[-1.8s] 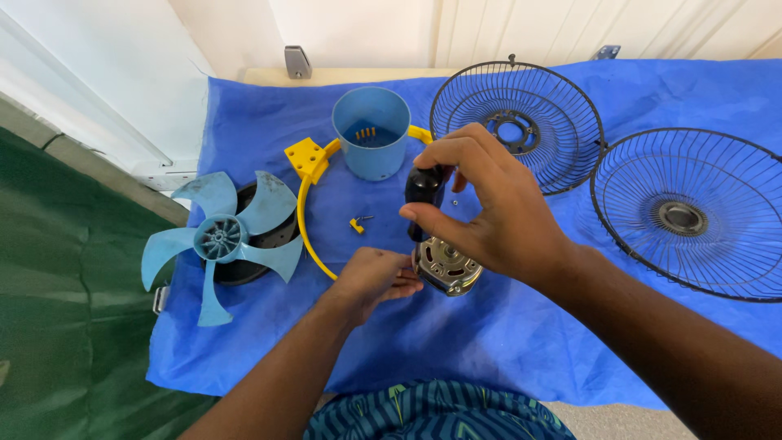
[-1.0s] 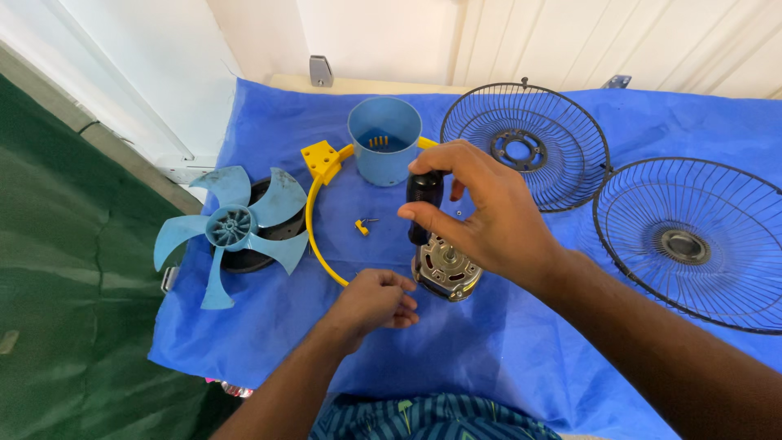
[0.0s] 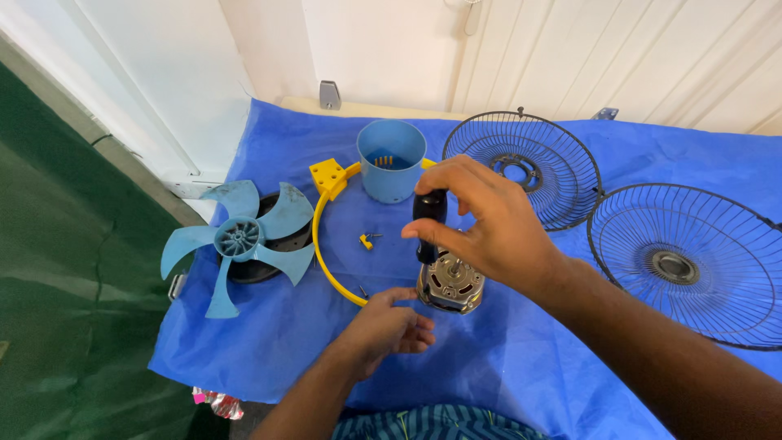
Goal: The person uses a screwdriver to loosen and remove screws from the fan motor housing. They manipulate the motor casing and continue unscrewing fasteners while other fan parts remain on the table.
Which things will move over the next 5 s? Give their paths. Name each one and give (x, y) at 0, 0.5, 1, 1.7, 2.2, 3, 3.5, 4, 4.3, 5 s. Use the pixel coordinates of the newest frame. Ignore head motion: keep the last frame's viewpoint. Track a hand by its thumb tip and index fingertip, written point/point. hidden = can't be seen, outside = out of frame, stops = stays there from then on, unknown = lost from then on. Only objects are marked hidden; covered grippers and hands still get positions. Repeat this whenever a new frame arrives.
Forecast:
black-handled screwdriver: (429, 225) (437, 250) (435, 240) (433, 240) (435, 233) (432, 236) (433, 240) (431, 246) (440, 243) (447, 251)
left hand: (413, 322)/(421, 297) (414, 296)/(416, 276) (443, 271)/(434, 247) (444, 271)/(440, 241) (460, 279)/(429, 228) (448, 275)/(431, 233) (442, 272)/(433, 239) (432, 276)/(431, 245) (401, 291)/(393, 267) (417, 301)/(428, 304)
right hand: (407, 237)/(422, 189) (444, 255)/(433, 215) (438, 240)/(429, 203) (438, 251)/(422, 205) (424, 256)/(429, 216) (429, 256)/(432, 219) (433, 255)/(422, 218) (435, 259)/(418, 218) (433, 254)/(434, 212) (430, 263)/(438, 218)

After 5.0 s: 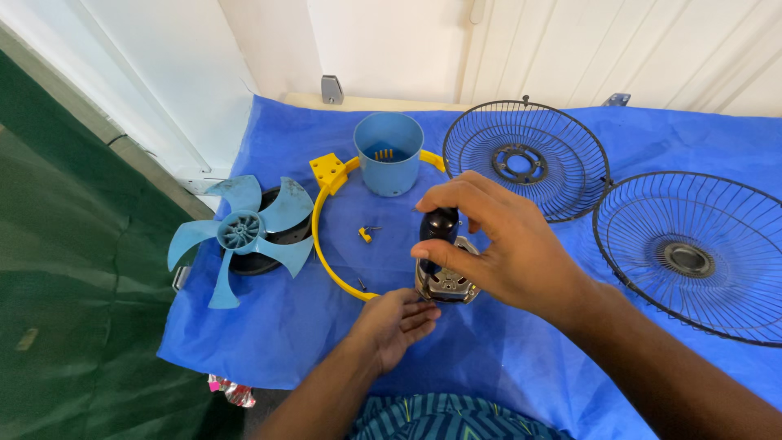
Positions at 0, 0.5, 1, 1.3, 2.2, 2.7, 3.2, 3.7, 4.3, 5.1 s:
left hand: (417, 293)/(429, 296) (411, 292)/(421, 294) (407, 291)/(421, 293) (405, 293)/(420, 293) (420, 310)/(421, 302) (417, 325)/(426, 310) (414, 324)/(421, 303) (414, 323)/(421, 298) (416, 318)/(422, 299) (423, 325)/(438, 311)
right hand: (419, 254)/(427, 209) (441, 242)/(423, 200) (427, 258)/(426, 209) (435, 238)/(434, 202) (435, 242)/(433, 214) (430, 240)/(433, 209) (431, 241)/(434, 211) (410, 256)/(421, 219) (426, 251)/(425, 214) (426, 257)/(419, 219)

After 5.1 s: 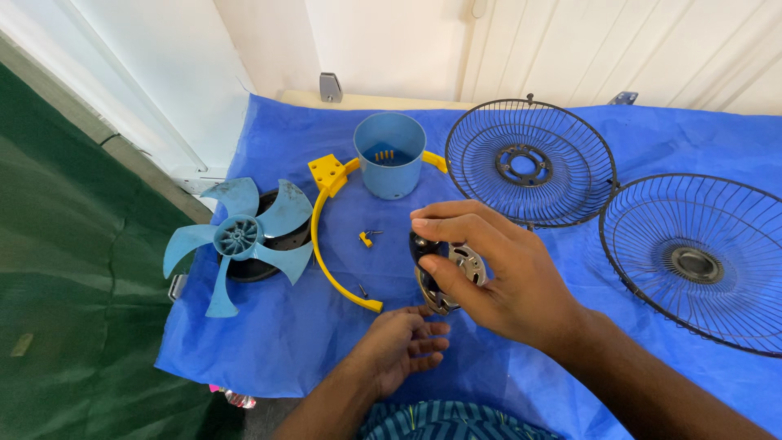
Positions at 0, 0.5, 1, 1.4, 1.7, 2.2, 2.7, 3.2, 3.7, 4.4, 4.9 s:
black-handled screwdriver: (428, 255) (438, 257) (430, 254) (428, 246) (428, 245) (428, 245) (437, 239) (439, 237) (434, 236) (426, 243) (426, 245)
left hand: (425, 328)/(440, 314) (434, 317)/(446, 319) (421, 298)/(426, 305) (422, 290)/(426, 299) (420, 292)/(426, 300) (417, 293)/(424, 298) (418, 293)/(426, 301) (419, 289)/(422, 292) (418, 290)/(428, 297) (419, 286)/(427, 299) (423, 301)/(430, 297)
right hand: (429, 265)/(422, 226) (423, 276)/(432, 228) (440, 259)/(430, 224) (420, 256)/(428, 219) (410, 256)/(425, 218) (433, 251)/(426, 211) (423, 251)/(444, 209) (417, 252)/(436, 207) (434, 243)/(437, 209) (434, 253)/(419, 213) (419, 262)/(420, 217)

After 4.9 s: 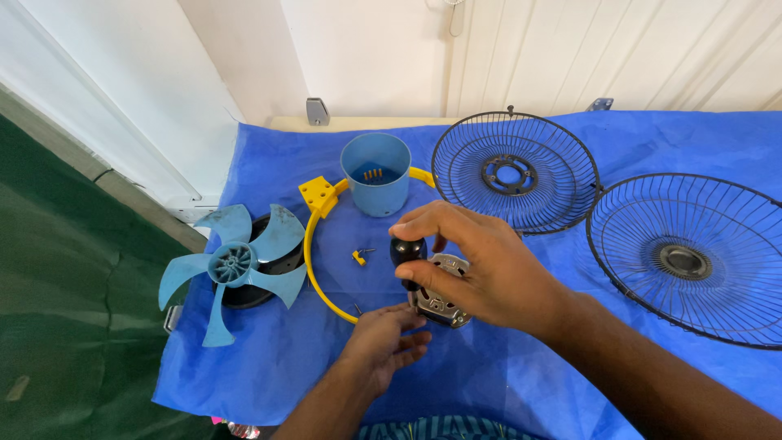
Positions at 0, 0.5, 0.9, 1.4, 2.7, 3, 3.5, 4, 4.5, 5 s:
black-handled screwdriver: (408, 260) (412, 261) (411, 257) (415, 254) (404, 246) stops
left hand: (417, 313)/(425, 308) (415, 307)/(403, 279) (443, 289)/(418, 256) (433, 285)/(422, 265) (425, 279)/(408, 252) (421, 278)/(413, 258) (422, 281)/(409, 257) (420, 283)/(408, 254) (419, 284)/(411, 269) (416, 281)/(407, 261)
right hand: (403, 277)/(400, 233) (414, 268)/(412, 229) (412, 275)/(412, 230) (431, 260)/(407, 225) (395, 251)/(393, 221) (407, 248)/(387, 216) (394, 262)/(389, 220) (403, 257)/(393, 218) (403, 258)/(386, 228) (402, 258)/(390, 218)

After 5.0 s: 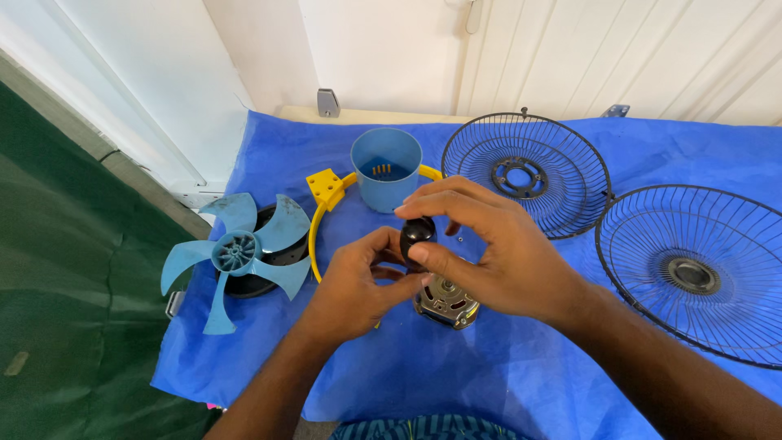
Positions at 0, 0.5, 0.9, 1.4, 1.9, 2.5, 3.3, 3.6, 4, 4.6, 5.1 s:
black-handled screwdriver: (417, 243) (413, 244) (415, 244) (412, 242) (416, 244) (415, 248) (414, 251) (409, 250) (412, 254) (405, 258) (411, 254)
left hand: (425, 280)/(417, 259) (428, 281)/(413, 250) (426, 281)/(422, 256) (426, 278)/(415, 252) (430, 282)/(416, 252) (417, 291)/(421, 244) (420, 300)/(432, 300) stops
right hand: (416, 256)/(406, 214) (405, 263)/(405, 218) (413, 260)/(400, 220) (413, 257)/(400, 213) (401, 264)/(401, 217) (407, 265)/(400, 219) (417, 255)/(402, 215) (406, 262)/(399, 217) (399, 275)/(401, 222) (398, 276)/(397, 230) (394, 273)/(414, 223)

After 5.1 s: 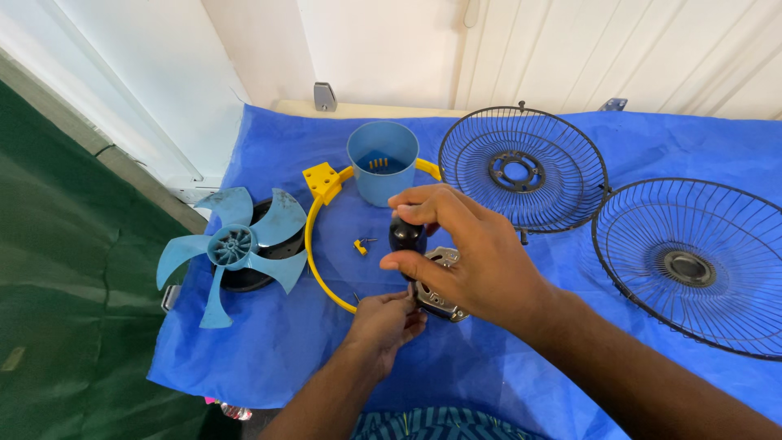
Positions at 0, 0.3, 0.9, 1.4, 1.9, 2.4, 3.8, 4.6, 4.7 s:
black-handled screwdriver: (407, 248) (408, 251) (415, 243) (410, 241) (410, 251) (411, 241) (444, 200) (499, 173) (484, 173)
left hand: (416, 293)/(424, 297) (417, 294)/(428, 298) (429, 295)/(410, 265) (430, 275)/(417, 253) (423, 285)/(422, 253) (424, 277)/(417, 251) (398, 250)/(406, 227) (429, 253)/(436, 257) (429, 254)/(436, 259)
right hand: (389, 268)/(410, 217) (411, 259)/(410, 220) (399, 263)/(425, 212) (412, 255)/(420, 210) (422, 260)/(404, 220) (426, 248)/(409, 208) (452, 187)/(448, 126) (507, 140)/(519, 100) (499, 147)/(514, 108)

